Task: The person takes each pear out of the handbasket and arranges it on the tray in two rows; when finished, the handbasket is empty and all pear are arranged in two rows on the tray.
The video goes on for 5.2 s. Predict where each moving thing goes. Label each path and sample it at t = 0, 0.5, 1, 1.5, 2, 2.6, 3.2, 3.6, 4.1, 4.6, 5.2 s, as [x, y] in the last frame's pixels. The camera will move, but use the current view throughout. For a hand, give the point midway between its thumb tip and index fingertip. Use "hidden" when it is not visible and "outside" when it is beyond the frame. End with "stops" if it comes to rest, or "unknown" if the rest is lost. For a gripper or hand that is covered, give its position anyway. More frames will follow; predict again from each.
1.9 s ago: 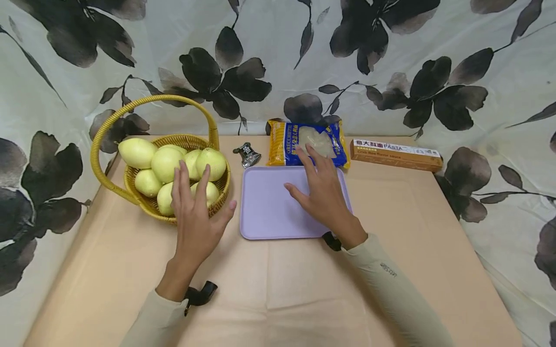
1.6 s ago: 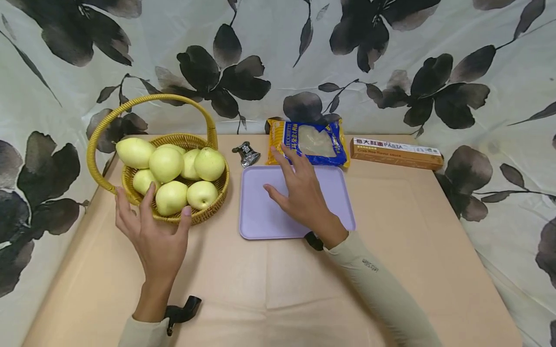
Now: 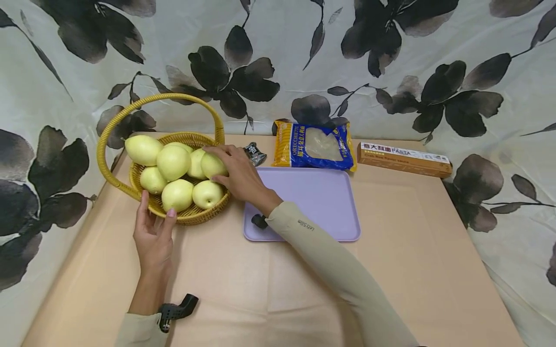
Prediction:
pale green pear: [214, 165] [220, 157] [255, 158] [258, 174] stops
right hand: [203, 162] [212, 155] [248, 154] [253, 168] [258, 166] [261, 168] [264, 170] [261, 167] [220, 178] [197, 189] [195, 191]

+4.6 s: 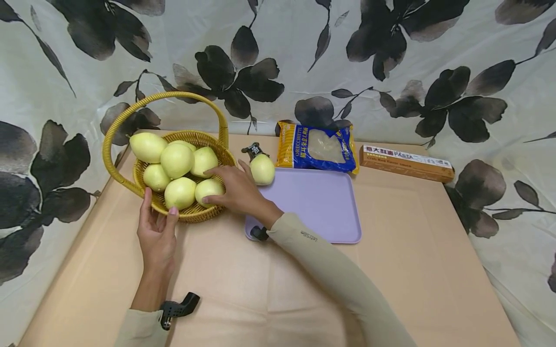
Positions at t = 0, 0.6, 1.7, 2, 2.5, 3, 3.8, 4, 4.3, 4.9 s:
pale green pear: [208, 193] [207, 193] [229, 178] [246, 174] [276, 167] [292, 172] [288, 179] [287, 179] [288, 173] [288, 173]
right hand: [200, 187] [198, 189] [220, 175] [238, 170] [270, 164] [287, 170] [288, 175] [288, 177] [288, 172] [290, 170]

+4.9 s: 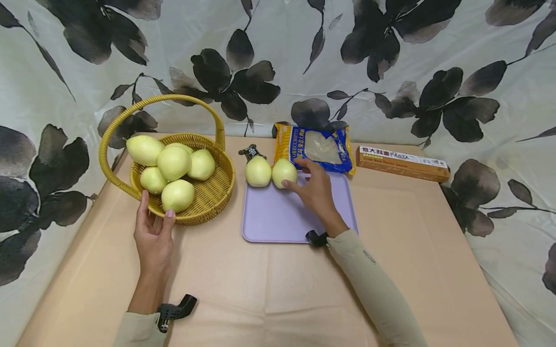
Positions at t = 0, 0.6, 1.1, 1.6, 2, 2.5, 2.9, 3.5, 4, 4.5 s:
pale green pear: [174, 162] [174, 162] [174, 162] [174, 162] [174, 161] [174, 164] [181, 165] [211, 166] [240, 169] [269, 173]
right hand: [287, 171] [248, 174] [208, 176] [177, 167] [166, 159] [165, 161] [173, 163] [204, 165] [234, 168] [265, 173]

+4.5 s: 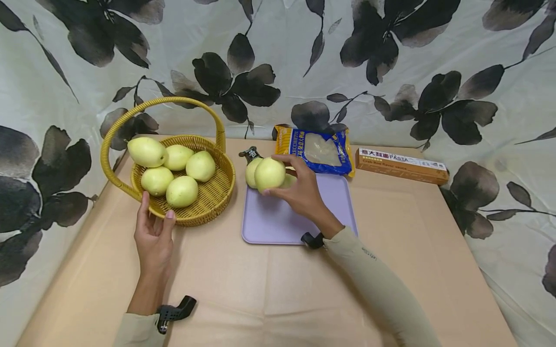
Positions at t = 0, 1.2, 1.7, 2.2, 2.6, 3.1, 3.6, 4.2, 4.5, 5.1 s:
pale green pear: [269, 174] [318, 182] [310, 178] stops
right hand: [265, 174] [317, 181] [314, 180] [319, 178] [298, 171] [248, 174] [206, 181] [177, 189] [172, 187] [171, 193]

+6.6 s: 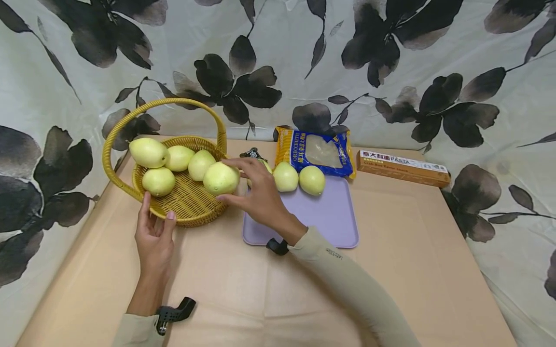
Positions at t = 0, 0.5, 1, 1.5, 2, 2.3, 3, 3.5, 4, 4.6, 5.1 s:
pale green pear: [221, 179] [260, 176] [304, 174] [338, 178] [338, 182] stops
pale green pear: [202, 166] [202, 166] [202, 166] [202, 166] [202, 166] [202, 166] [202, 166] [202, 166] [202, 166] [199, 167] [195, 176]
right hand: [216, 180] [257, 178] [302, 176] [339, 176] [341, 178] [343, 178] [339, 168] [274, 159] [217, 162] [186, 163] [186, 175]

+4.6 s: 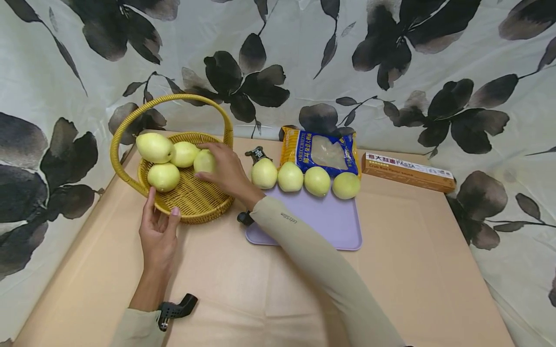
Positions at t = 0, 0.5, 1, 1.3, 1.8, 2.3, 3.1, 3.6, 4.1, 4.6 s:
pale green pear: [206, 164] [201, 173] [198, 186] [208, 188] [243, 190] [262, 206] [259, 213] [259, 203] [260, 202] hidden
right hand: [193, 159] [192, 172] [187, 186] [198, 187] [237, 192] [255, 207] [260, 213] [260, 206] [258, 202] [215, 191]

